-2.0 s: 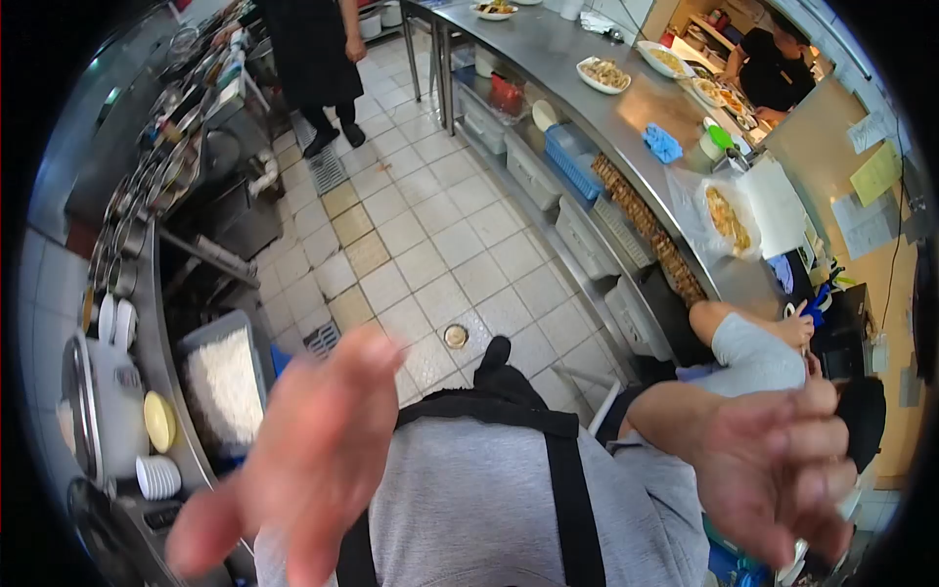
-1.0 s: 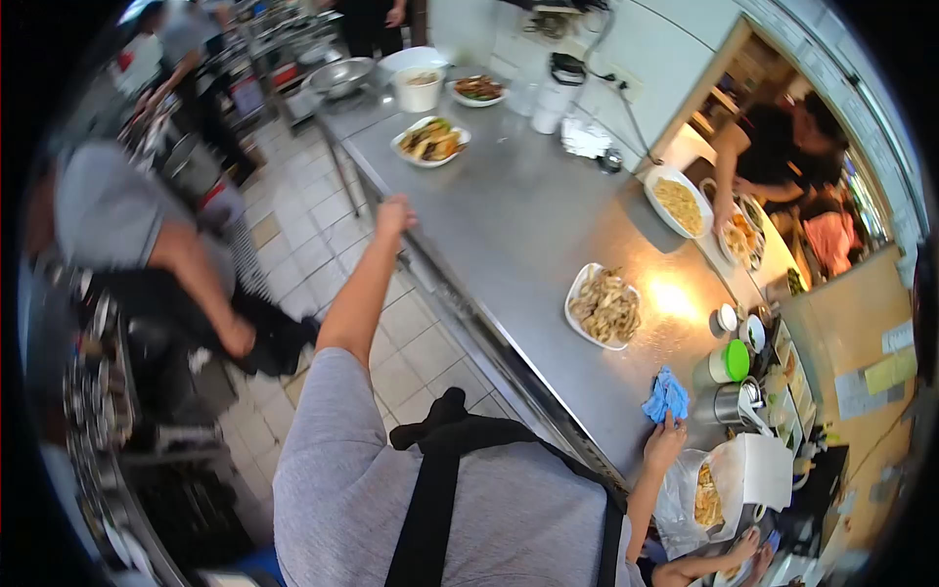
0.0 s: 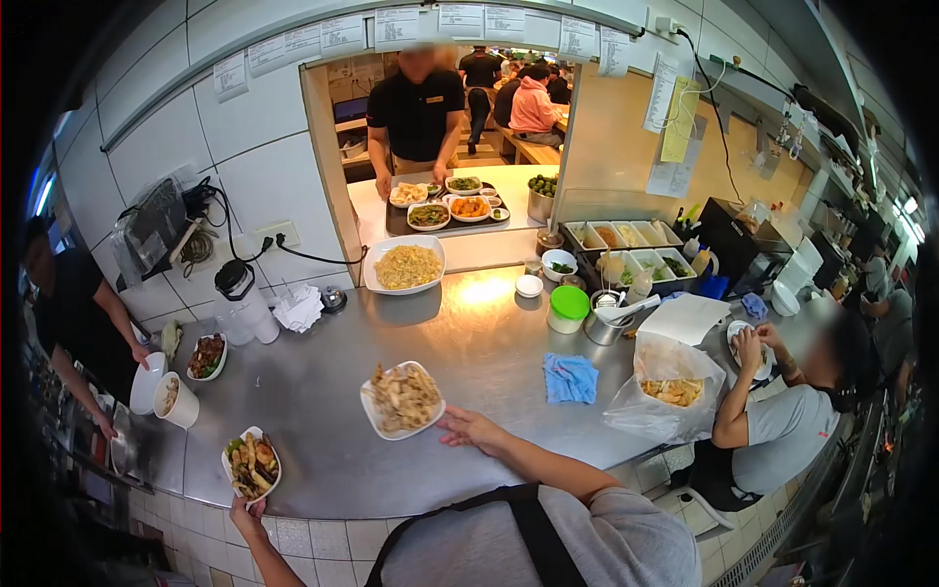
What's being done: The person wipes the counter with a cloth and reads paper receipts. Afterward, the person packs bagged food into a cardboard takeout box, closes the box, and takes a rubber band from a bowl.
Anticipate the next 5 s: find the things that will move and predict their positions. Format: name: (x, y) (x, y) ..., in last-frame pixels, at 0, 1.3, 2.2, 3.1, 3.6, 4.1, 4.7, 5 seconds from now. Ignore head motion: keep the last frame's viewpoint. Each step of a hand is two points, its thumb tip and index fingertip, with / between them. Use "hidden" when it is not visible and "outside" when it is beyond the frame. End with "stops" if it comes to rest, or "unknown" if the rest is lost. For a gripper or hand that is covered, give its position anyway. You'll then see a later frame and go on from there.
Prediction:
white dish of stir-fried vegetables: (252, 465) (497, 416) stops
white cardboard takeout box: (678, 355) (678, 355) (678, 355) (668, 356) (640, 363) (651, 358) stops
clear plastic bag of noodles: (668, 386) (668, 386) (668, 386) (667, 380) (645, 383) (656, 377) stops
left hand: (243, 495)/(240, 484) (486, 461)/(471, 451) (443, 475)/(447, 474) (638, 377)/(634, 377) (615, 402)/(610, 414) (612, 397)/(612, 388) (608, 371)/(599, 386) (633, 397)/(617, 411)
right hand: (447, 420)/(439, 410) (644, 307)/(641, 306) (699, 263)/(702, 265) (703, 389)/(703, 397) (681, 401)/(675, 399) (711, 385)/(713, 369) (707, 352)/(705, 347) (647, 362)/(634, 357)

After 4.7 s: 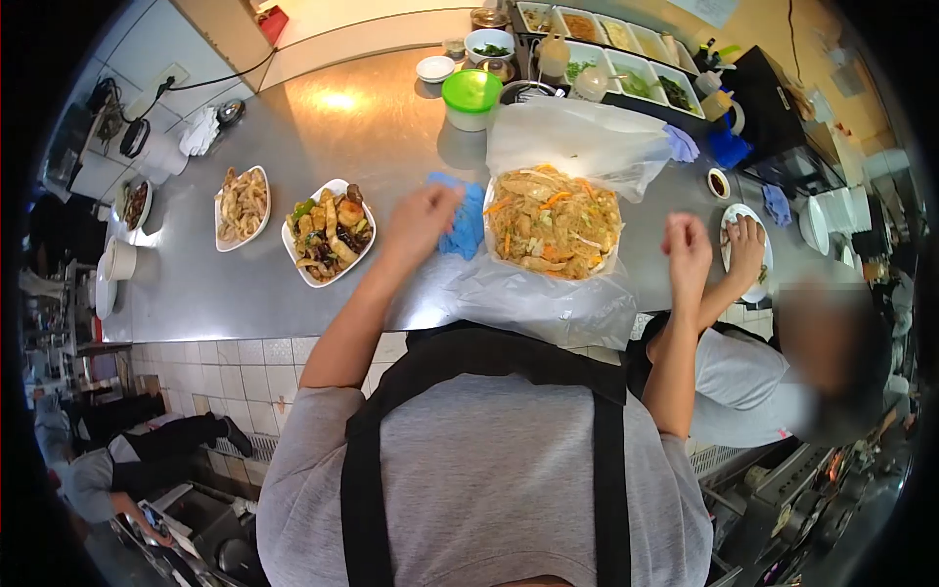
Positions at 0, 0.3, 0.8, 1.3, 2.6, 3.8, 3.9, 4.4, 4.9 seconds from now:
left hand: (463, 194)/(455, 214) (506, 244)/(480, 257) (473, 245)/(468, 250) (618, 176)/(618, 175) (528, 114)/(524, 88) (581, 132)/(604, 108) (556, 135)/(580, 107) (460, 262)/(475, 234) (479, 231)/(484, 224)
right hand: (668, 222)/(669, 214) (529, 196)/(507, 182) (565, 134)/(561, 134) (615, 267)/(621, 276) (587, 185)/(587, 179) (642, 182)/(647, 181) (657, 217)/(655, 209) (609, 306)/(615, 279) (634, 276)/(633, 265)

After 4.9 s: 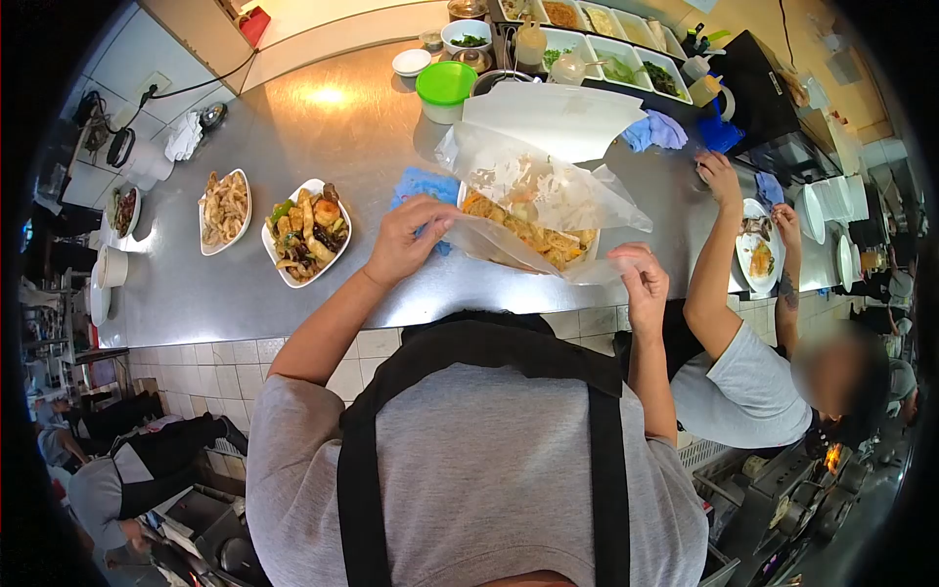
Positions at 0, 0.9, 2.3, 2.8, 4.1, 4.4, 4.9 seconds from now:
left hand: (449, 227)/(454, 219) (450, 187)/(457, 180) (465, 194)/(464, 175) (474, 197)/(475, 180) (459, 210)/(460, 199) (465, 205)/(463, 199) (442, 210)/(441, 204)
right hand: (614, 269)/(613, 258) (632, 235)/(625, 234) (606, 227)/(598, 224) (592, 219)/(590, 205) (594, 232)/(595, 219) stops

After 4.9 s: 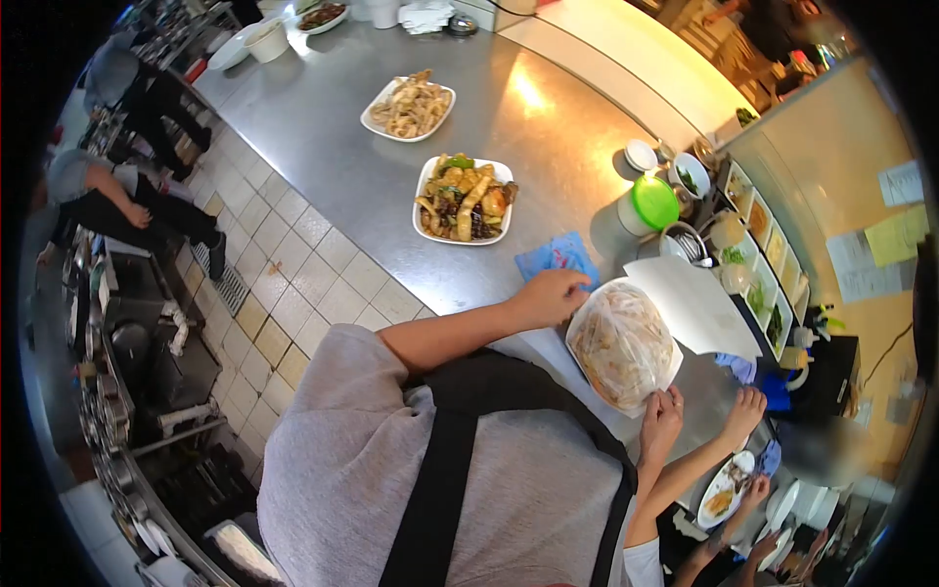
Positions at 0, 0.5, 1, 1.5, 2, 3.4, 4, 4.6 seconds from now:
white dish of stir-fried vegetables: (464, 200) (466, 170) (471, 159) stops
white cardboard takeout box: (648, 333) (648, 335) (642, 323) (603, 268) (607, 272) (620, 255) (622, 265) (592, 301)
clear plastic bag of noodles: (624, 345) (623, 344) (616, 336) (578, 284) (579, 296) (579, 296) (579, 296) (576, 308)
blue cleaning cloth: (556, 258) (556, 258) (521, 302) (634, 401) (661, 417) stops
left hand: (583, 296)/(583, 288) (483, 223)/(485, 214) (509, 297)/(522, 283) (602, 398)/(626, 371) (607, 212)/(609, 187) (628, 181)/(626, 186) (649, 179)/(660, 172) (565, 234)/(577, 228)
right hand: (658, 397)/(659, 391) (655, 391)/(660, 374) (648, 388)/(651, 368) (673, 358)/(678, 338) (686, 286)/(699, 268) (689, 237)/(687, 234) (711, 239)/(718, 221) (654, 318)/(659, 297)

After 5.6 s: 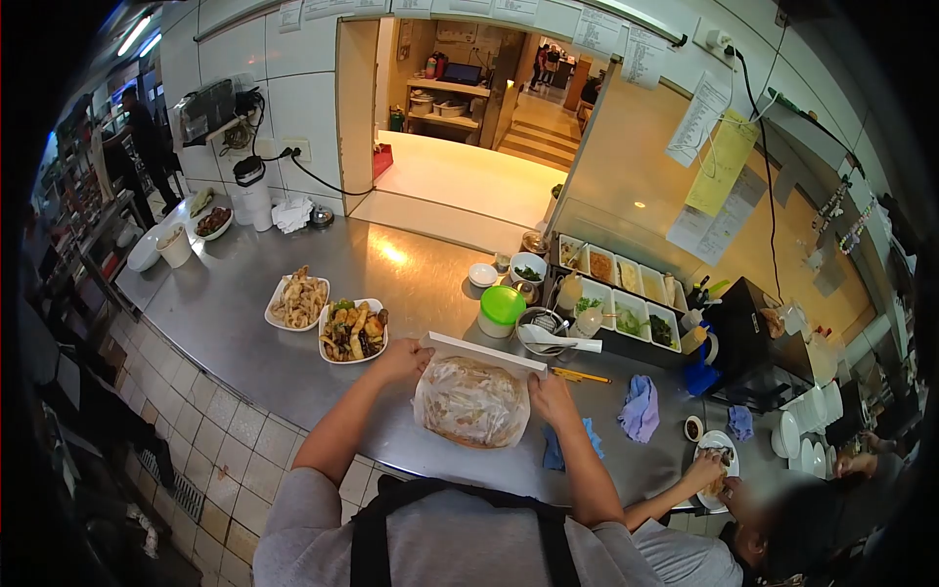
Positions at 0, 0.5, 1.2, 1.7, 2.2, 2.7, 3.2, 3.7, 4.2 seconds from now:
white cardboard takeout box: (475, 392) (476, 402) (474, 402) (477, 378) (478, 368) (471, 399) stops
clear plastic bag of noodles: (472, 401) (470, 441) (469, 419) (469, 402) (469, 402) (469, 402) (469, 402) hidden hidden
left hand: (428, 355)/(430, 359) (443, 371)/(439, 358) (437, 373)/(439, 365) (436, 345)/(438, 344) (438, 333)/(437, 336) (429, 379)/(432, 361) (428, 378)/(433, 358) (433, 397)/(427, 377) (430, 430)/(433, 397)
right hand: (533, 376)/(534, 373) (520, 392)/(529, 373) (520, 398)/(528, 384) (534, 366)/(536, 365) (533, 351)/(530, 356) (515, 413)/(524, 391) (517, 410)/(525, 387) (521, 442)/(522, 408) (505, 449)/(511, 424)

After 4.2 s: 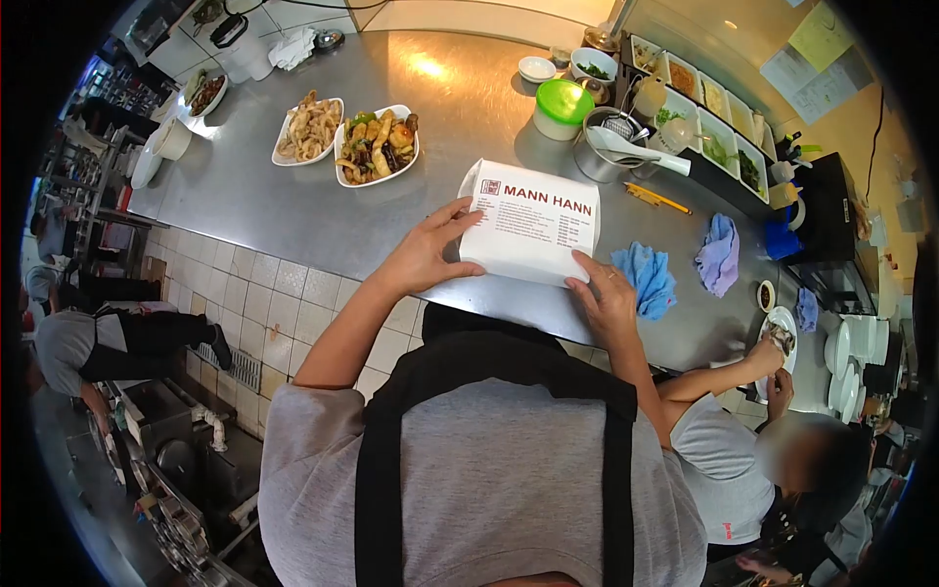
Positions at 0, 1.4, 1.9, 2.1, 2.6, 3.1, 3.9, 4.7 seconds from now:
left hand: (476, 259)/(479, 216) (454, 253)/(465, 237) (453, 253)/(457, 241) (453, 254)/(457, 241) (487, 278)/(486, 255) (510, 271)/(498, 245) (519, 269)/(524, 257) (458, 258)/(466, 239)

